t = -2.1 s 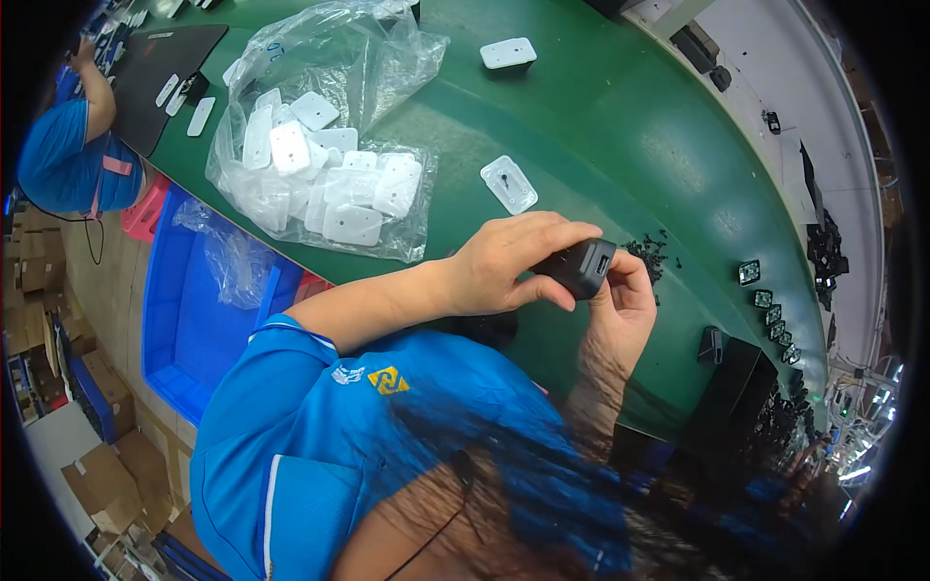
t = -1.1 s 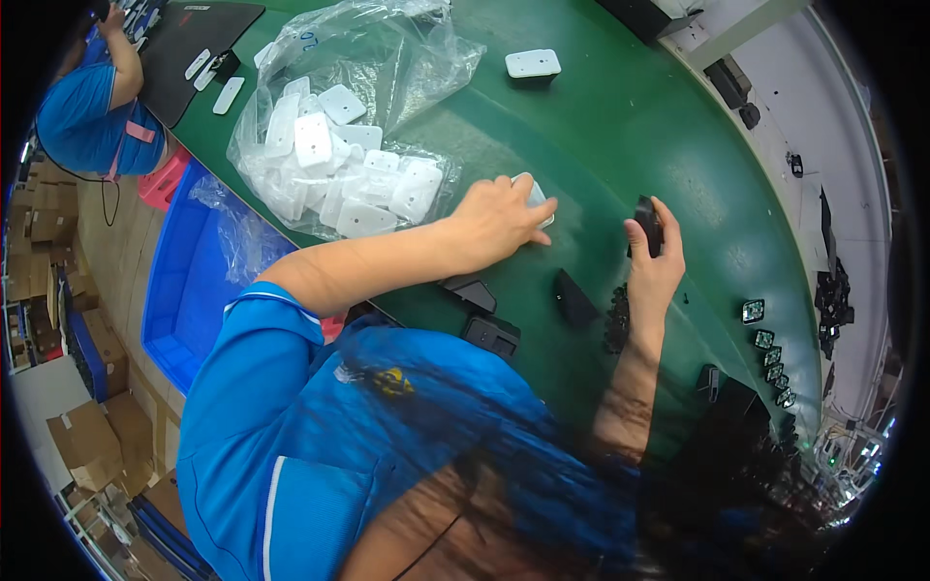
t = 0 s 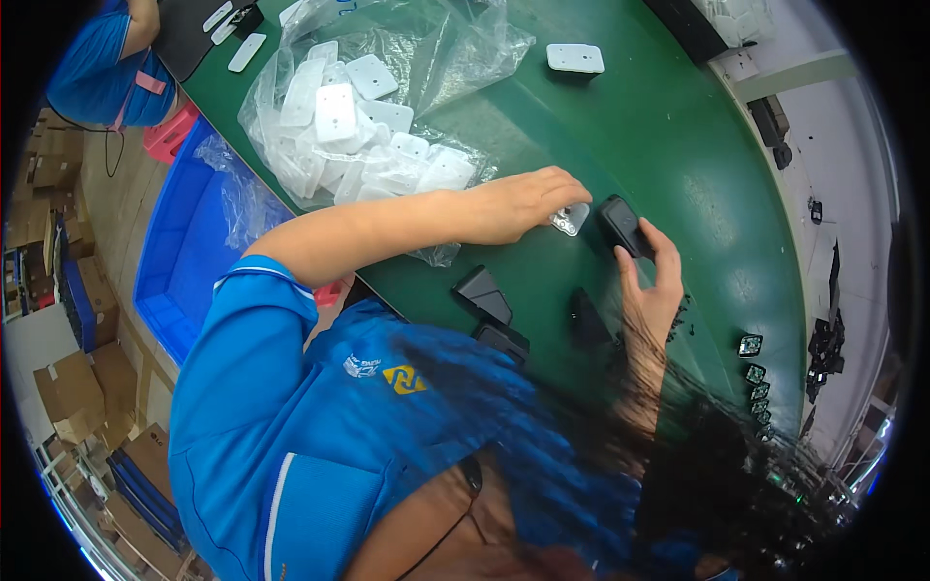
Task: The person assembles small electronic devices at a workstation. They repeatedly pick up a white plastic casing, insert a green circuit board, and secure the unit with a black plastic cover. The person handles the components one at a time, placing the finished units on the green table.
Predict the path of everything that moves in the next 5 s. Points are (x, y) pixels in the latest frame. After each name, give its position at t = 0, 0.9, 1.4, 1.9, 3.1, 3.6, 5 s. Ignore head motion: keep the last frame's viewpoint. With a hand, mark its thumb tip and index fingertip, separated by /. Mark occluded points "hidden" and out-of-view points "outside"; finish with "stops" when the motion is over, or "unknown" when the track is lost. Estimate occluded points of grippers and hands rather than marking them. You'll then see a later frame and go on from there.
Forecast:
black housing with circuit board: (622, 225) (580, 212) (636, 147) (609, 96) stops
white plastic cover: (570, 216) (569, 195) (646, 131) (611, 78) stops
white plastic cover: hidden hidden hidden hidden (397, 51) (577, 285) (595, 277)
small black button pin: hidden hidden hidden hidden (647, 279) (589, 298) (583, 281)
left hand: (547, 220)/(583, 196) (533, 223)/(566, 186) (641, 121)/(626, 127) (593, 81)/(578, 69) (394, 54)/(386, 54) (572, 300)/(588, 290) (566, 292)/(585, 277)
right hand: (625, 251)/(645, 223) (574, 220)/(581, 186) (717, 279)/(719, 270) (687, 295)/(692, 296) (647, 287)/(655, 273) (583, 304)/(609, 276) (578, 297)/(595, 292)

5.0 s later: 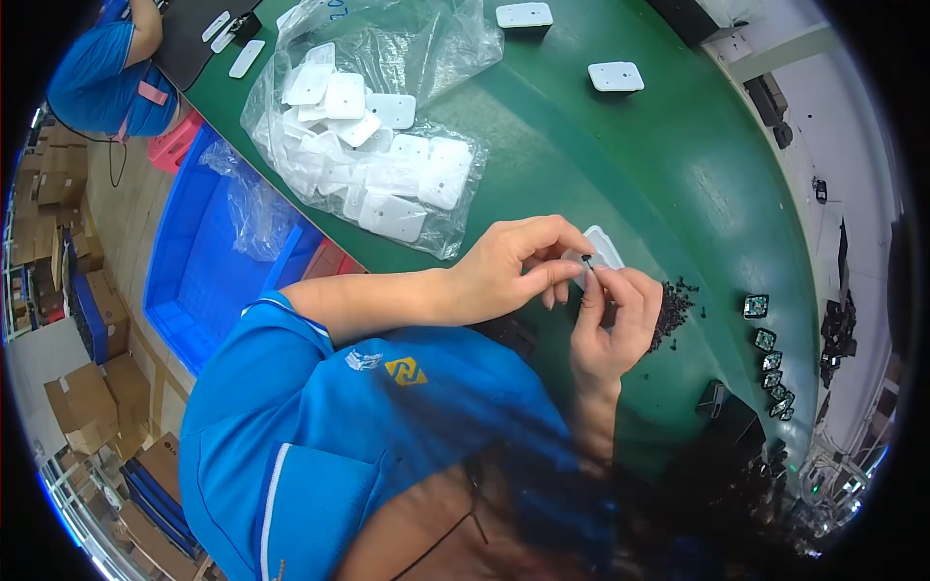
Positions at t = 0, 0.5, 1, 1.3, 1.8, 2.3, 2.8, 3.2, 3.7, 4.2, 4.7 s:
black housing with circuit board: (756, 306) (756, 306) (756, 306) (756, 306) (756, 306) (756, 306) (749, 284) (668, 258) (595, 317) (606, 297) (602, 308)
white plastic cover: (599, 254) (596, 257) (595, 256) (596, 259) (585, 263) (572, 213) (545, 190) (555, 190) stops
small black button pin: (587, 259) (596, 259) hidden hidden hidden (565, 205) (544, 182) (554, 182) stops
left hand: (571, 270)/(588, 255) (569, 262)/(589, 211) (570, 263)/(578, 253) (571, 263)/(576, 259) (569, 269)/(562, 264) (555, 185)/(564, 176) (538, 151)/(547, 147) (624, 256)/(641, 229) (595, 272)/(600, 297) (584, 318)/(607, 243) (571, 347)/(612, 255)
right hand: (583, 276)/(600, 268) (593, 278)/(604, 279) (581, 267)/(590, 278) (582, 264)/(592, 275) (578, 271)/(593, 267) (638, 247)/(644, 231) (743, 298)/(765, 276) (593, 288)/(666, 251) (605, 311)/(622, 300) (603, 288)/(624, 286) (600, 298)/(606, 291)

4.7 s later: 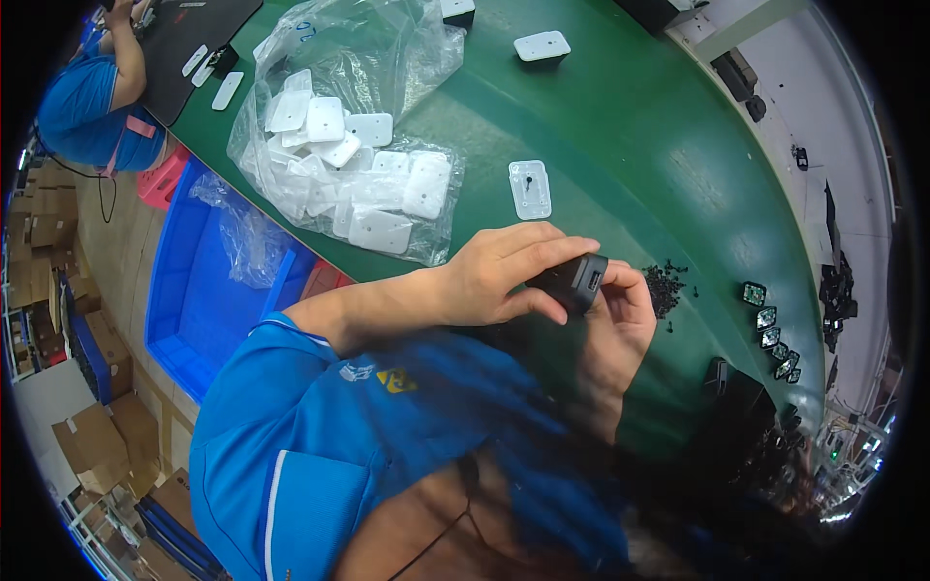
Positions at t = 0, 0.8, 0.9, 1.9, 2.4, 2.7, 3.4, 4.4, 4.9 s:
black housing with circuit board: (574, 282) (611, 246) (643, 234) (563, 191) (567, 188) (566, 195) (607, 120) (598, 111) (598, 111)
white plastic cover: (530, 190) (530, 190) (532, 189) (566, 184) (572, 182) (568, 185) (610, 106) (598, 95) (598, 95)
white plastic cover: hidden hidden hidden hidden hidden hidden hidden (393, 129) (496, 178)
left hand: (560, 332)/(589, 240) (561, 227)/(538, 206) (540, 203)/(510, 161) (518, 194)/(566, 180) (526, 203)/(568, 189) (531, 209)/(567, 185) (604, 108)/(582, 107) (385, 145)/(371, 131) (483, 159)/(502, 143)
right hand: (583, 283)/(589, 277) (625, 260)/(625, 231) (628, 233)/(651, 222) (582, 221)/(583, 189) (588, 225)/(580, 196) (587, 223)/(581, 191) (674, 244)/(672, 234) (658, 301)/(663, 300) (677, 299)/(679, 285)

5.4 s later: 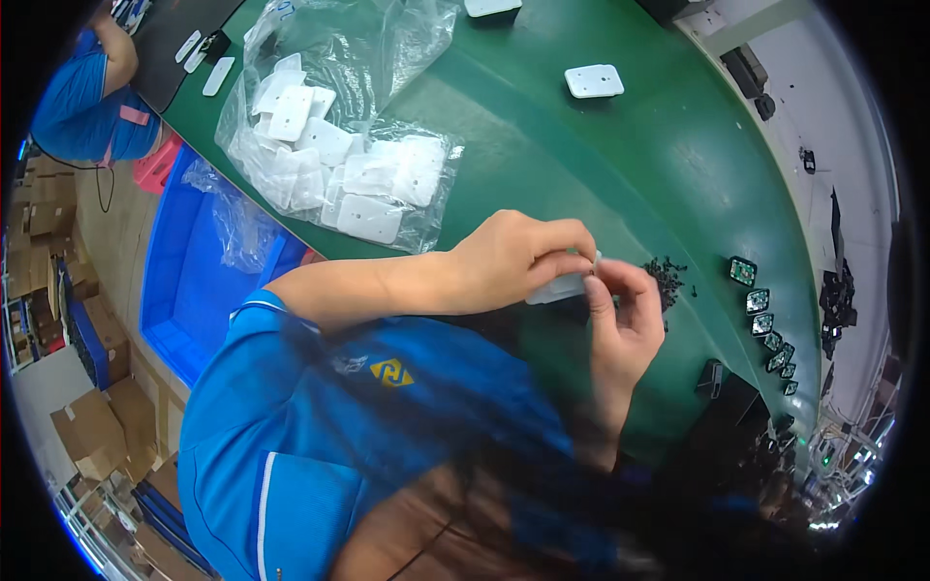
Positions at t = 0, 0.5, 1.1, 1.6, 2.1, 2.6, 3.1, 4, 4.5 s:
black housing with circuit board: (743, 272) (743, 272) (743, 272) (743, 272) (743, 272) (743, 272) (743, 272) (609, 240) (572, 302)
white plastic cover: (564, 283) (572, 243) (567, 229) (579, 236) (561, 240) (554, 245) (539, 191) (515, 183) (515, 183)
small black button pin: (593, 273) (584, 240) (569, 240) hidden hidden hidden (538, 183) (514, 175) (514, 175)
left hand: (578, 266)/(585, 258) (570, 270)/(576, 219) (547, 249)/(554, 234) (553, 249)/(565, 230) (543, 249)/(544, 237) (541, 257)/(539, 245) (523, 166)/(528, 161) (596, 237)/(609, 202) (572, 270)/(590, 291)
right hand: (589, 280)/(601, 267) (585, 255)/(597, 254) (575, 255)/(587, 253) (563, 250)/(574, 260) (553, 259)/(584, 225) (551, 258)/(563, 242) (619, 219)/(629, 201) (625, 244)/(643, 213) (578, 320)/(599, 300)

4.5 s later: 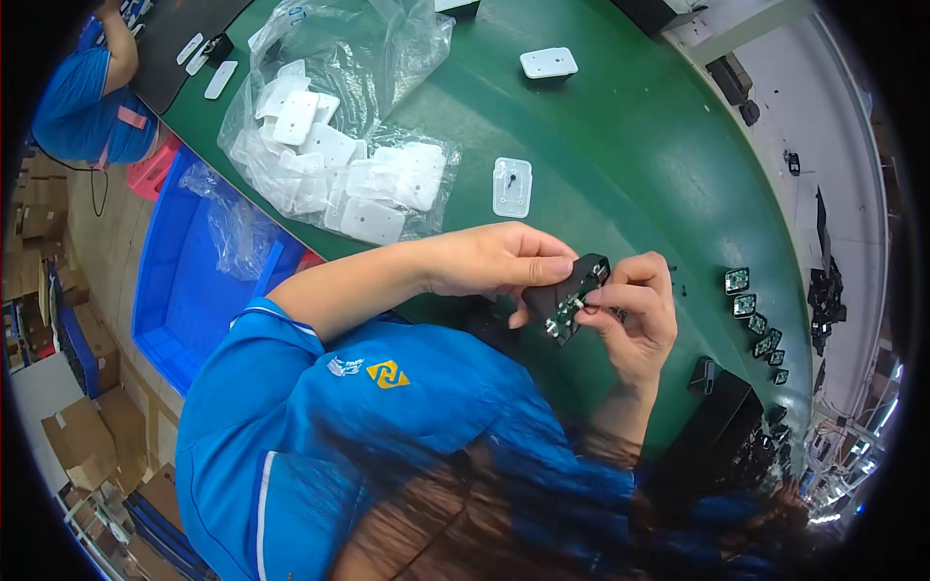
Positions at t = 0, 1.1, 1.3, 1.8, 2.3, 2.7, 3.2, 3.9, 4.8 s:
black housing with circuit board: (568, 295) (575, 279) (561, 260) (569, 287) (613, 218) (587, 198) (534, 184) (576, 143) (566, 94)
white plastic cover: (511, 187) (511, 187) (511, 187) (511, 187) (526, 179) (542, 188) (534, 171) (577, 142) (566, 78)
small black button pin: (511, 179) (511, 179) (511, 179) (511, 179) (528, 185) (539, 189) hidden hidden hidden
left hand: (568, 265)/(584, 286) (554, 316)/(589, 235) (549, 305)/(577, 229) (556, 257)/(583, 251) (523, 205)/(516, 169) (513, 192)/(544, 160) (487, 193)/(532, 174) (564, 151)/(553, 130) (426, 70)/(426, 61)
right hand: (575, 312)/(593, 292) (580, 272)/(586, 264) (568, 271)/(577, 270) (589, 312)/(563, 236) (610, 230)/(627, 196) (598, 224)/(608, 193) (558, 204)/(550, 175) (623, 158)/(620, 143) (670, 272)/(675, 272)

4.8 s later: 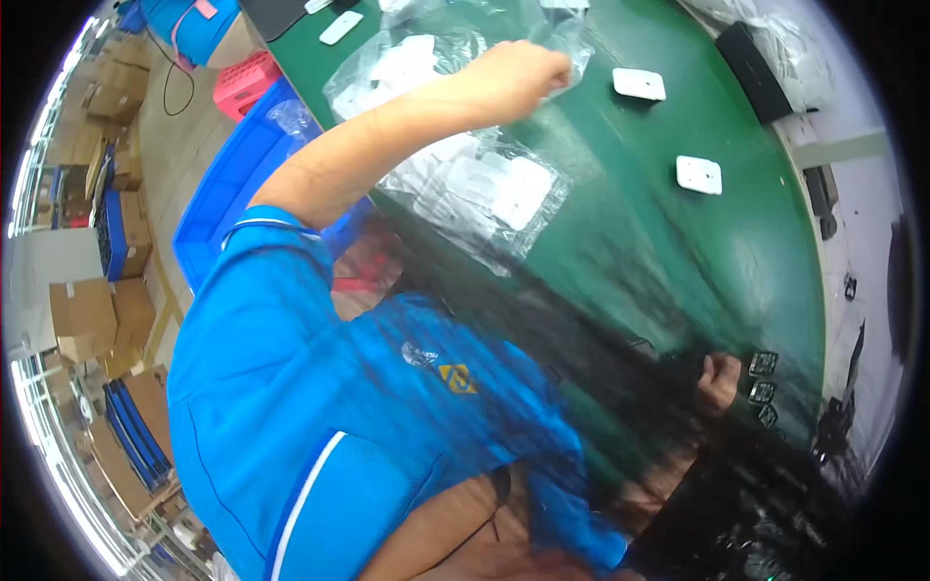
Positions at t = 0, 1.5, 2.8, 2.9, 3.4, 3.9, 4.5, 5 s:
black housing with circuit board: (761, 363) (761, 363) (761, 363) (761, 363) (761, 363) (761, 363) (760, 335) (708, 375)
white plastic cover: hidden (647, 292) (658, 300) (655, 295) (649, 312) (636, 293) (613, 235) (618, 238)
small black button pin: hidden (642, 314) (644, 302) (645, 306) (647, 316) (634, 294) (609, 266) (587, 242)
left hand: (558, 92)/(560, 83) (625, 317)/(644, 308) (629, 307)/(632, 297) (630, 302)/(631, 292) (631, 307)/(627, 299) (621, 262)/(638, 259) (626, 210)/(641, 203) (719, 328)/(696, 356)
right hand: (710, 359)/(714, 361) (644, 318)/(648, 317) (640, 306)/(645, 315) (639, 309)/(643, 316) (634, 317)/(675, 300) (627, 299)/(635, 304) (747, 343)/(778, 321) (691, 388)/(721, 364)

